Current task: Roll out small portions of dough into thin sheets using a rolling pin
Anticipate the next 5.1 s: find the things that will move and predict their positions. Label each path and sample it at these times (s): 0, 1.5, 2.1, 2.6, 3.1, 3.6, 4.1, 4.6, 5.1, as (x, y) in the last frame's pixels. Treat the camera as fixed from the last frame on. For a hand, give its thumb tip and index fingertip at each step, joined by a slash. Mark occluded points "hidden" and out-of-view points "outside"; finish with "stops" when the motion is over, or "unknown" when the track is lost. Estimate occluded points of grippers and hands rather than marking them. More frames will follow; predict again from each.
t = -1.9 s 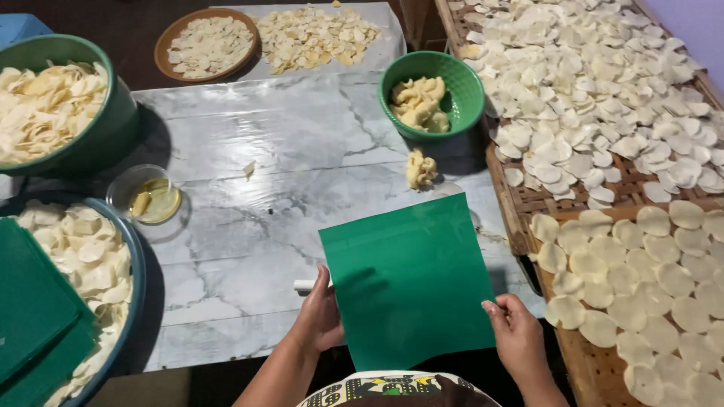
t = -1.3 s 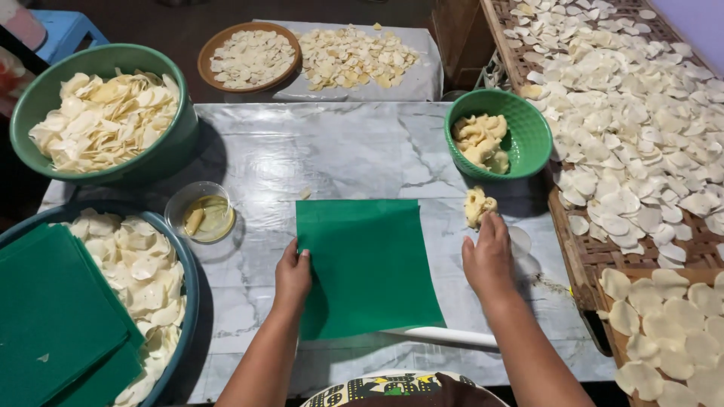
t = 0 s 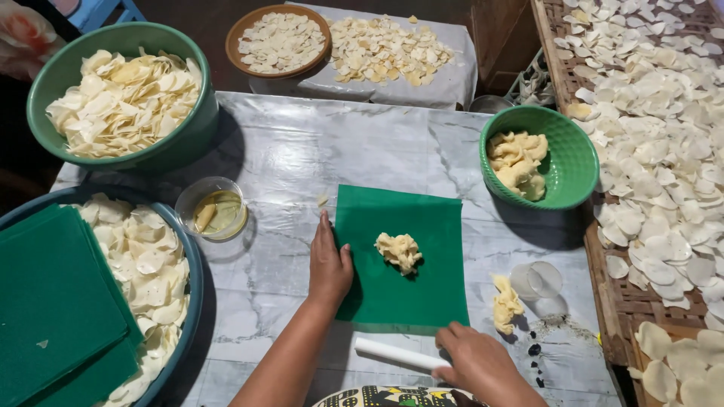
green plastic sheet: (400, 257) (399, 249) (403, 243) (403, 247) (405, 253) (393, 243) (392, 251) stops
white rolling pin: (409, 357) (423, 238) (427, 232) (425, 235) (424, 250) (411, 240) (398, 239) (399, 243) (400, 249)
left hand: (345, 245)/(324, 215) (365, 231)/(363, 206) (378, 220)/(373, 191) (371, 223)/(367, 191) (366, 222)/(362, 191) (371, 223)/(363, 196) (365, 232)/(362, 200) (363, 226)/(356, 198) (365, 229)/(356, 199)
right hand: (436, 375)/(442, 349) (413, 233)/(423, 245) (420, 223)/(429, 234) (418, 223)/(433, 233) (427, 237)/(440, 252) (430, 231)/(441, 248) (424, 248)/(436, 227) (415, 241)/(435, 218) (420, 264)/(423, 238)

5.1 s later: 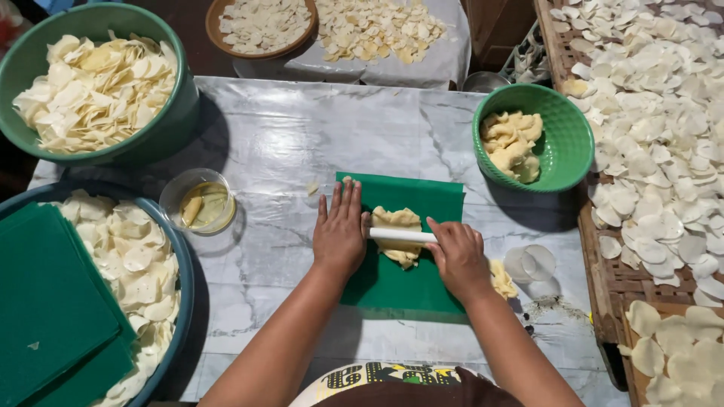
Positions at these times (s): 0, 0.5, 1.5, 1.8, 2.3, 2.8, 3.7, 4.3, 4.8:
white rolling pin: (412, 236) (405, 230) (410, 241) (414, 264) (412, 250) (410, 250) (437, 195) (422, 210) (410, 237)
left hand: (369, 214)/(358, 184) (368, 184)/(349, 160) (378, 225)/(368, 191) (380, 252)/(373, 215) (373, 226)/(360, 196) (373, 226)/(365, 194) (407, 276)/(410, 245) (344, 218)/(352, 193) (382, 211)/(366, 181)
right hand: (426, 248)/(428, 222) (413, 198)/(434, 173) (430, 250)/(431, 236) (440, 274)/(436, 259) (434, 257)/(429, 240) (424, 259)/(430, 230) (457, 244)/(458, 223) (453, 247)/(455, 229) (424, 236)/(436, 206)

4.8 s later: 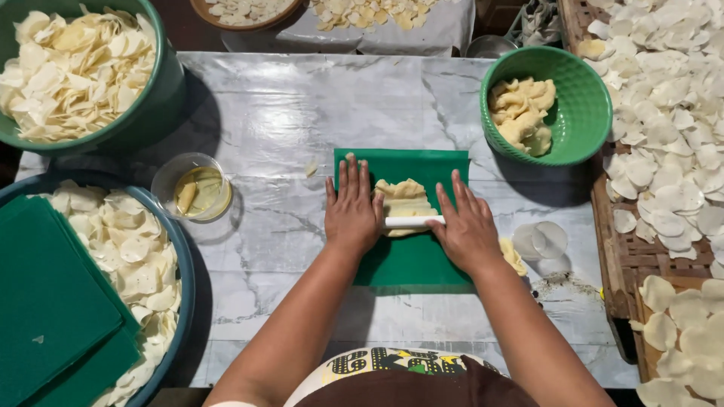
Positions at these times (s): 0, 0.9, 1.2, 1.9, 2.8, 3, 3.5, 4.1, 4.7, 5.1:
white rolling pin: (412, 222) (406, 245) (406, 255) (411, 215) (410, 260) (410, 265) (409, 242) (412, 276) (414, 267) (417, 257)
portion of pale yellow dough: (404, 207) (401, 220) (404, 227) (406, 224) (409, 230) (406, 229) (406, 212) (406, 232) stops
left hand: (382, 195)/(364, 163) (371, 229)/(354, 195) (370, 242)/(357, 210) (368, 184)/(354, 148) (381, 242)/(364, 209) (375, 258)/(364, 224) (371, 213)/(352, 184) (362, 272)/(377, 261) (365, 259)/(376, 247) (365, 252)/(381, 238)
right hand: (427, 220)/(438, 188) (425, 249)/(441, 213) (442, 265)/(432, 246) (443, 200)/(449, 178) (436, 247)/(452, 217) (431, 265)/(451, 231) (444, 230)/(443, 223) (454, 288)/(446, 273) (455, 279)/(446, 263) (460, 273)/(450, 250)

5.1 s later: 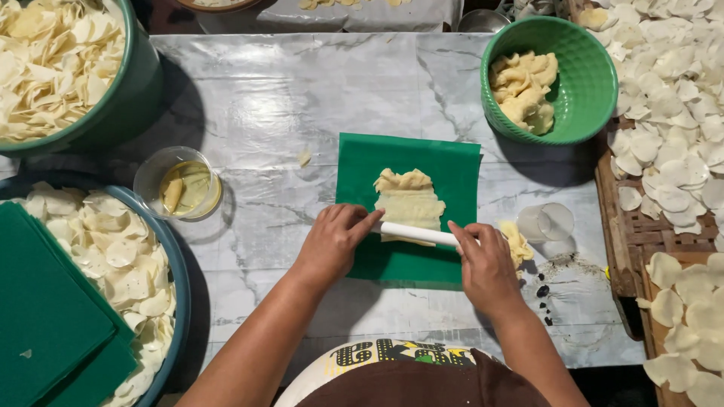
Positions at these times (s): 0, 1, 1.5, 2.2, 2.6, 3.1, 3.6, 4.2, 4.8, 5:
white rolling pin: (416, 233) (409, 211) (407, 201) (406, 211) (405, 186) (403, 184) (402, 201) (402, 227) (404, 240) (408, 197)
portion of pale yellow dough: (408, 206) (404, 187) (406, 186) (405, 193) (406, 196) (407, 198) (404, 190) (405, 189) (403, 202) (404, 203)
left hand: (363, 229)/(379, 215) (373, 191)/(361, 155) (376, 165)/(357, 125) (374, 215)/(359, 182) (375, 159)/(361, 129) (372, 148)/(351, 115) (364, 173)/(345, 140) (373, 209)/(359, 172) (341, 248)/(366, 221) (365, 205)/(365, 174)
right hand: (461, 248)/(450, 224) (435, 223)/(433, 202) (432, 176)/(447, 150) (439, 224)/(434, 202) (421, 166)/(435, 137) (420, 155)/(443, 121) (432, 177)/(444, 153) (425, 215)/(434, 182) (452, 252)/(433, 230) (450, 210)/(436, 192)

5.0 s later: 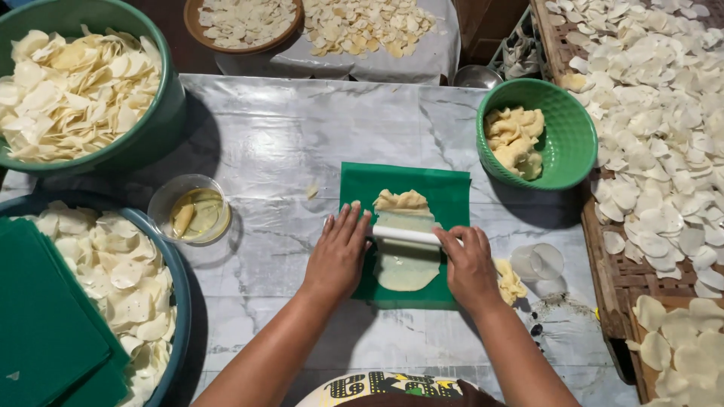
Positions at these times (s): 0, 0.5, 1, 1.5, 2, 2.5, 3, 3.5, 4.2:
white rolling pin: (408, 236) (404, 212) (408, 210) (405, 207) (404, 213) (400, 199) (399, 215) (398, 238) (401, 213)
left hand: (369, 243)/(369, 214) (374, 209)/(371, 178) (377, 205)/(368, 173) (371, 195)/(364, 166) (373, 210)/(366, 179) (369, 175)/(356, 148) (367, 174)/(345, 147) (365, 236)/(351, 203) (373, 163)/(357, 138)
right hand: (448, 250)/(435, 232) (423, 230)/(439, 194) (433, 223)/(438, 204) (427, 219)/(442, 184) (424, 225)/(446, 193) (419, 188)/(441, 163) (425, 182)/(443, 161) (420, 248)/(438, 214) (419, 186)/(438, 160)

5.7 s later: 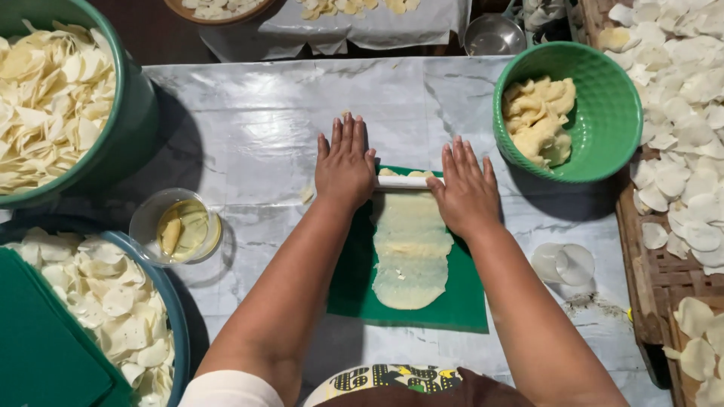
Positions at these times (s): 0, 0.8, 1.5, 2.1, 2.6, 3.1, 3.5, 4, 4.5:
white rolling pin: (406, 182) (405, 176) (407, 213) (401, 190) (423, 216) (410, 223) (409, 250) (412, 278) (423, 298)
left hand: (374, 150)/(358, 120) (364, 127)/(346, 96) (359, 217)/(362, 188) (370, 165)/(352, 137) (374, 216)/(357, 180) (375, 189)/(354, 154) (371, 249)/(357, 212) (382, 272)/(366, 235) (349, 313)/(370, 290)
right hand: (427, 180)/(446, 148) (432, 156)/(446, 148) (449, 218)/(448, 208) (417, 172)/(435, 137) (416, 233)/(441, 188) (428, 195)/(445, 162) (438, 249)/(447, 218) (433, 272)/(443, 235) (494, 295)/(502, 278)

